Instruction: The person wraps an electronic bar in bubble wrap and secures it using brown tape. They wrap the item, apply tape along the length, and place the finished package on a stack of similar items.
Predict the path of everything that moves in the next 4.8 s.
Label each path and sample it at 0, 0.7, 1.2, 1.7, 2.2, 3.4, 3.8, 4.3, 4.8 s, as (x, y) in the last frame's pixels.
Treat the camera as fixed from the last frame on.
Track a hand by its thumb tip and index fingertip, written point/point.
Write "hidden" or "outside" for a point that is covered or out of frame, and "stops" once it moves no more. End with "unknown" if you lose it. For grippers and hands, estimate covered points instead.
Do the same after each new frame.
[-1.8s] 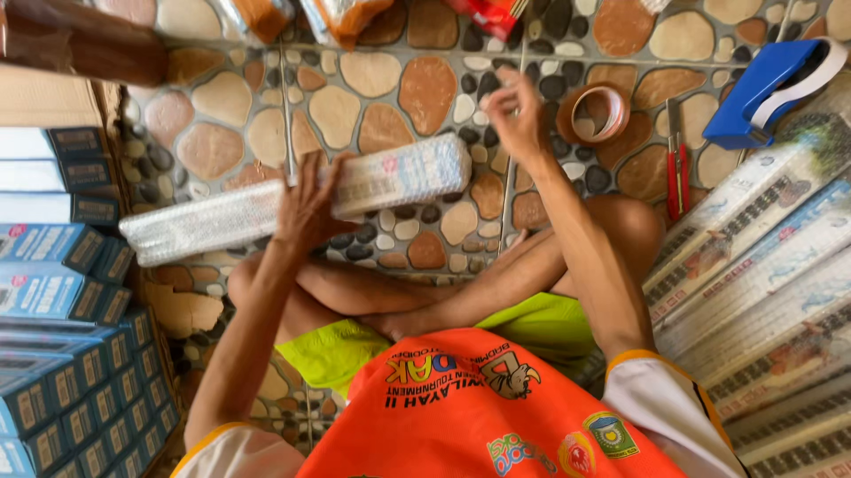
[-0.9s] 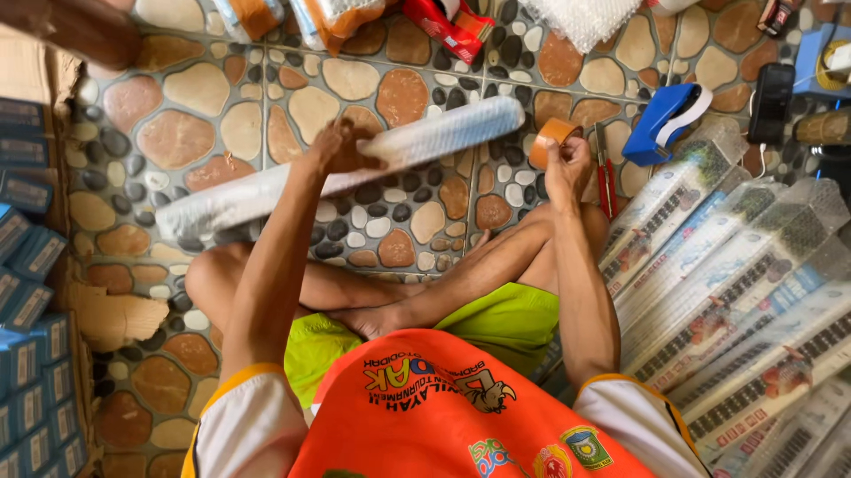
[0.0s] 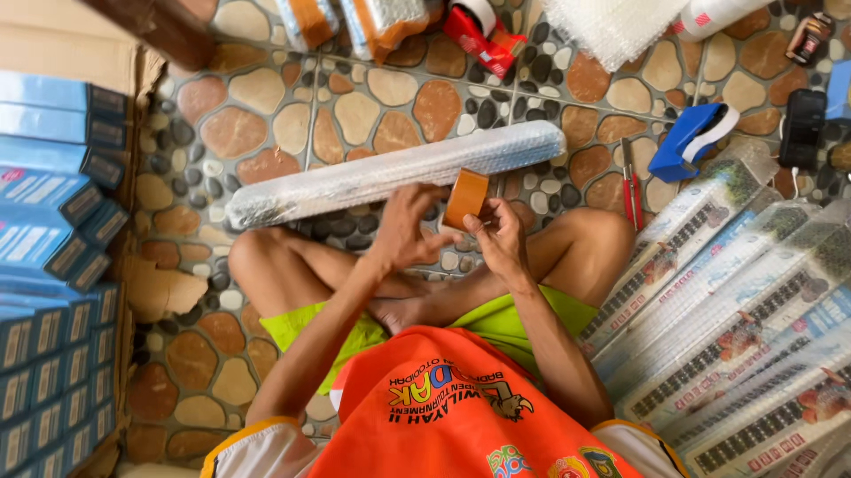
brown tape roll: (465, 200) (409, 238) (400, 238) (405, 246) (400, 256) (396, 283) (122, 253) (178, 227) (185, 218)
left hand: (461, 243)/(448, 195) (422, 269)/(409, 256) (413, 271)/(398, 259) (417, 282)/(409, 277) (413, 292)/(408, 289) (407, 319)/(402, 292) (156, 258)/(119, 243) (224, 214)/(212, 212) (222, 204)/(224, 205)
right hand: (467, 216)/(477, 210) (460, 191)/(448, 142) (450, 189)/(433, 146) (431, 248)/(441, 192) (428, 255)/(443, 206) (434, 271)/(436, 270) (632, 142)/(637, 144) (580, 169)/(571, 156) (587, 125)/(570, 136)

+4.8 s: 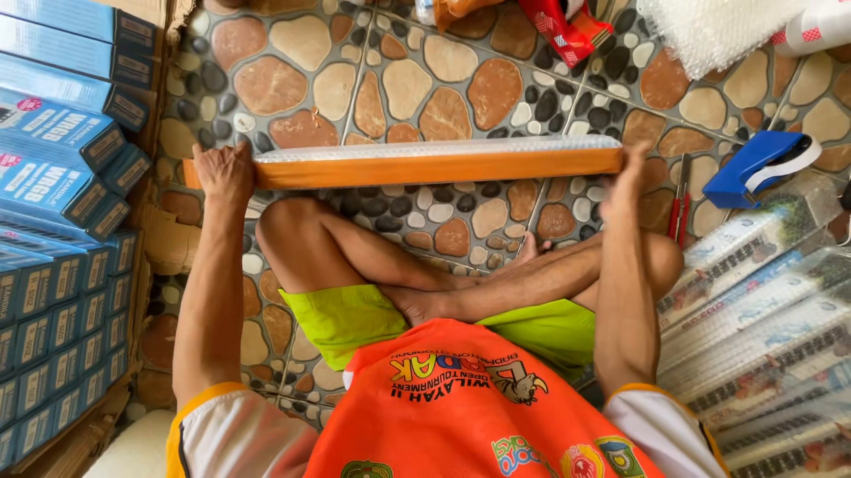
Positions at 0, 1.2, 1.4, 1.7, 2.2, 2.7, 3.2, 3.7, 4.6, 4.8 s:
long bubble-wrapped light bar box: (436, 159) (360, 161) (342, 163) (284, 161) (334, 156) (360, 135) (437, 150) (483, 144) (500, 153) (500, 153)
brown tape roll: (202, 173) (190, 123) (170, 121) (159, 123) (145, 119) (585, 141) (627, 170) (658, 164) stops
red utility knife: (679, 206) (679, 206) (679, 206) (679, 206) (679, 206) (679, 206) (679, 206) (679, 206) (665, 217) (604, 181)
left hand: (241, 160)/(243, 161) (184, 101)/(219, 129) (173, 104)/(228, 138) (199, 121)/(226, 142) (260, 151)/(254, 90) (241, 152)/(241, 114) (346, 170)/(350, 121) (577, 171)/(615, 152) (625, 180)/(616, 168) (637, 175)/(629, 146)
right hand: (652, 135)/(624, 139) (487, 108)/(512, 91) (221, 129)/(255, 60) (171, 114)/(216, 113) (190, 116)/(233, 112) (555, 166)/(599, 162) (582, 173)/(608, 178) (601, 169)/(612, 168) (663, 255)/(661, 210) (598, 200)/(594, 193)

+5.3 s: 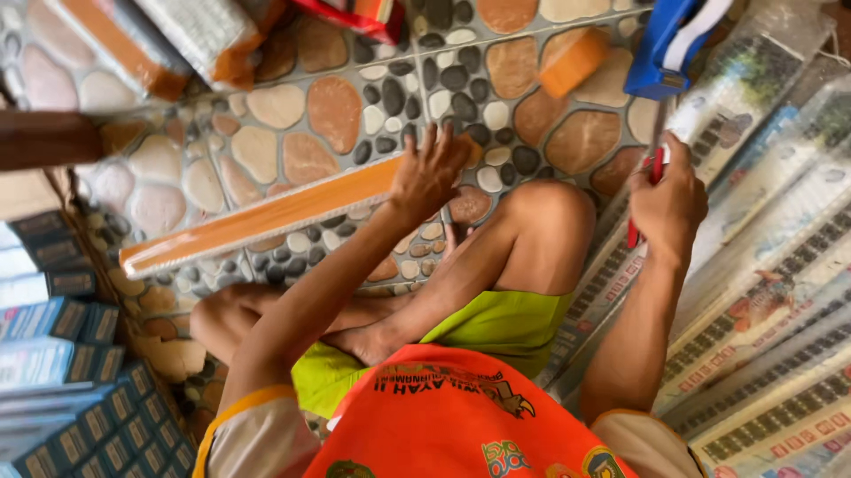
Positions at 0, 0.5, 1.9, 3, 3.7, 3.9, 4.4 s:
long bubble-wrapped light bar box: (300, 206) (285, 214) (290, 219) (189, 55) stops
red utility knife: (652, 170) (608, 177) (608, 177) hidden hidden hidden hidden
long bubble-wrapped light bar box: (758, 226) (758, 226) (758, 226) (758, 226) (759, 290) (709, 279) (351, 258)
left hand: (456, 193)/(466, 145) (467, 171)/(449, 126) (146, 224)/(155, 245) (284, 218)/(269, 203) (271, 233)/(261, 218) (251, 223)/(254, 223) (216, 229)/(226, 217)
right hand: (645, 172)/(666, 134) (474, 113)/(487, 95) (454, 138)/(477, 130) (414, 92)/(434, 64) (687, 294)/(777, 311) (631, 303)/(728, 294) (374, 338)/(335, 309)

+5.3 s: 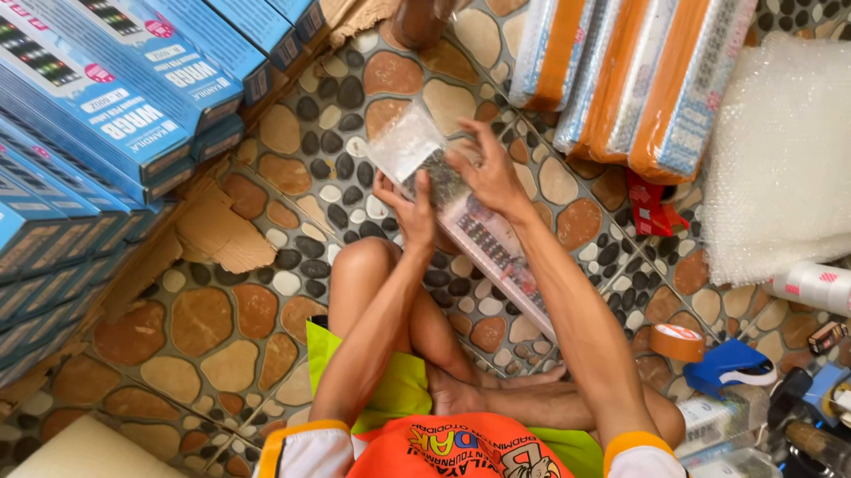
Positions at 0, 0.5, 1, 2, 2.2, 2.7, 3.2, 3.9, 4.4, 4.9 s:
long bubble-wrapped light bar box: (485, 239) (419, 225) (383, 221) (510, 208) (550, 216) (577, 234) (569, 230) (484, 240) (542, 225) (554, 244)
left hand: (428, 171)/(381, 167) (420, 174)/(406, 163) (411, 184)/(413, 177) (445, 183)/(416, 158) (440, 178)/(426, 162) (444, 176)/(433, 167) (447, 181)/(433, 173) (451, 180)/(440, 168) (442, 176)/(435, 170) (421, 174)/(417, 169)
right hand: (444, 154)/(457, 116) (425, 163)/(422, 140) (412, 164)/(409, 131) (437, 173)/(428, 151) (574, 151)/(566, 152) (637, 231)/(663, 228) (633, 252)/(636, 258) (439, 165)/(472, 152) (613, 189)/(615, 188) (682, 241)/(669, 248)

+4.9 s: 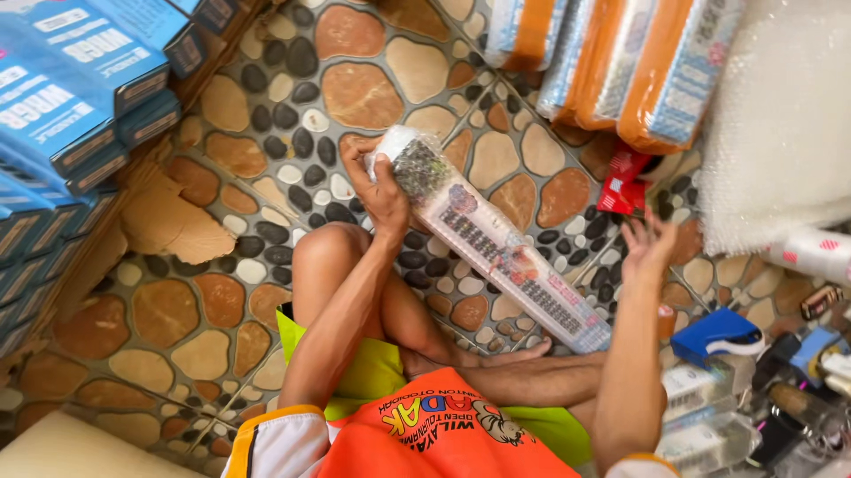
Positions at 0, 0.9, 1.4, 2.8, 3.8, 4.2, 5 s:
long bubble-wrapped light bar box: (495, 246) (472, 254) (503, 254) (562, 293) (560, 296) (582, 311) (564, 268)
left hand: (378, 153)/(373, 148) (415, 164)/(362, 130) (426, 177)/(385, 130) (639, 317)/(623, 301) (633, 309)/(642, 303) (637, 312)/(648, 317) (627, 271)/(638, 261)
right hand: (668, 215)/(655, 221) (376, 150)/(408, 136) (459, 179)/(495, 132) (624, 323)/(603, 303) (610, 310)/(614, 308) (622, 332)/(631, 318) (634, 210)/(633, 215)

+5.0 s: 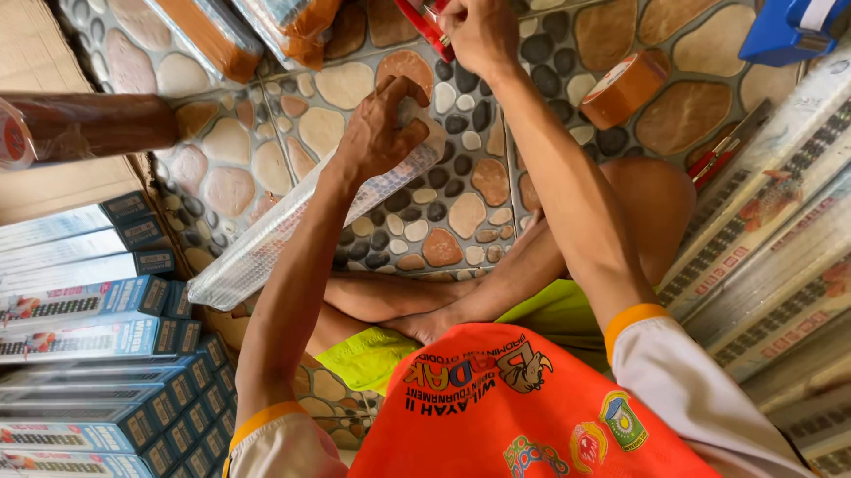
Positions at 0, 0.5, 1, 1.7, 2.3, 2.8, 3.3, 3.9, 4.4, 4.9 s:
brown tape roll: (622, 90) (622, 90) (622, 90) (622, 90) (622, 90) (622, 90) (622, 90) (630, 80) (673, 61) (567, 150)
long bubble-wrapped light bar box: (316, 212) (317, 222) (313, 222) (308, 217) (311, 217) (318, 222) (330, 217) (336, 211) (371, 181) (391, 182)
left hand: (419, 129)/(423, 104) (416, 131)/(414, 103) (422, 132)/(417, 109) (413, 130)/(368, 37) (419, 124)/(368, 40) (431, 152)/(384, 52) (498, 136)/(463, 54) (367, 240)/(325, 174) (390, 177)/(370, 159) (436, 193)/(386, 148)
right hand: (451, 18)/(451, 26) (472, 32)/(467, 55) (428, 123)/(447, 154) (436, 21)/(441, 19) (448, 77)/(474, 86) (420, 145)/(425, 108) (466, 130)/(467, 95) (651, 52)/(686, 52) (677, 30)/(719, 26) (580, 157)/(619, 128)

